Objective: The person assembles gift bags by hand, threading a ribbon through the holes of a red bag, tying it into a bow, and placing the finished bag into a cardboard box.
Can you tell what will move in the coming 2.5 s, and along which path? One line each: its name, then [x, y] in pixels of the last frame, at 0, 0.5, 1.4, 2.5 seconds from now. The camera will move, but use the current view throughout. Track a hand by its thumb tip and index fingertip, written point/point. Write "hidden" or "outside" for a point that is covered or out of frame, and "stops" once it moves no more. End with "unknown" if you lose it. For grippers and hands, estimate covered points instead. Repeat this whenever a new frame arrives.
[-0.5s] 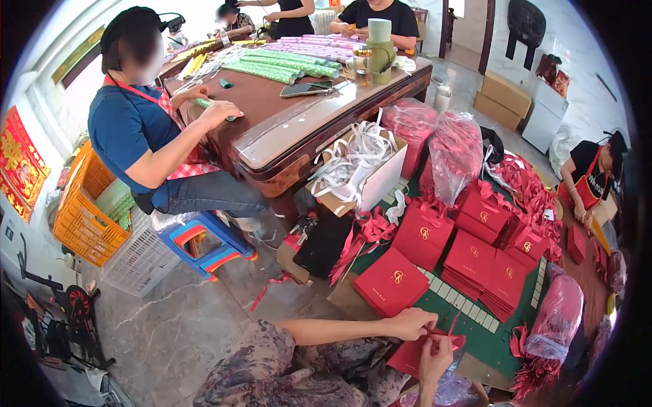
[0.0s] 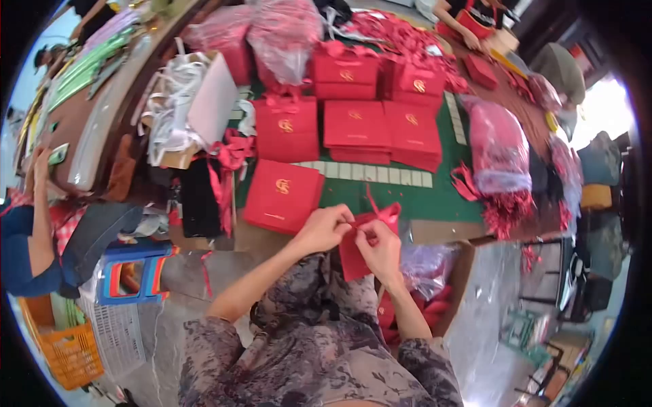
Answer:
red ribbon: [381, 213] [388, 219] [375, 241] [377, 238]
left hand: [348, 227]/[348, 221] [351, 230]/[353, 224] [365, 243]/[363, 238] [365, 220]/[357, 222]
right hand: [361, 232]/[364, 230] [364, 235]/[367, 231] [374, 226]/[373, 225] [380, 209]/[386, 207]

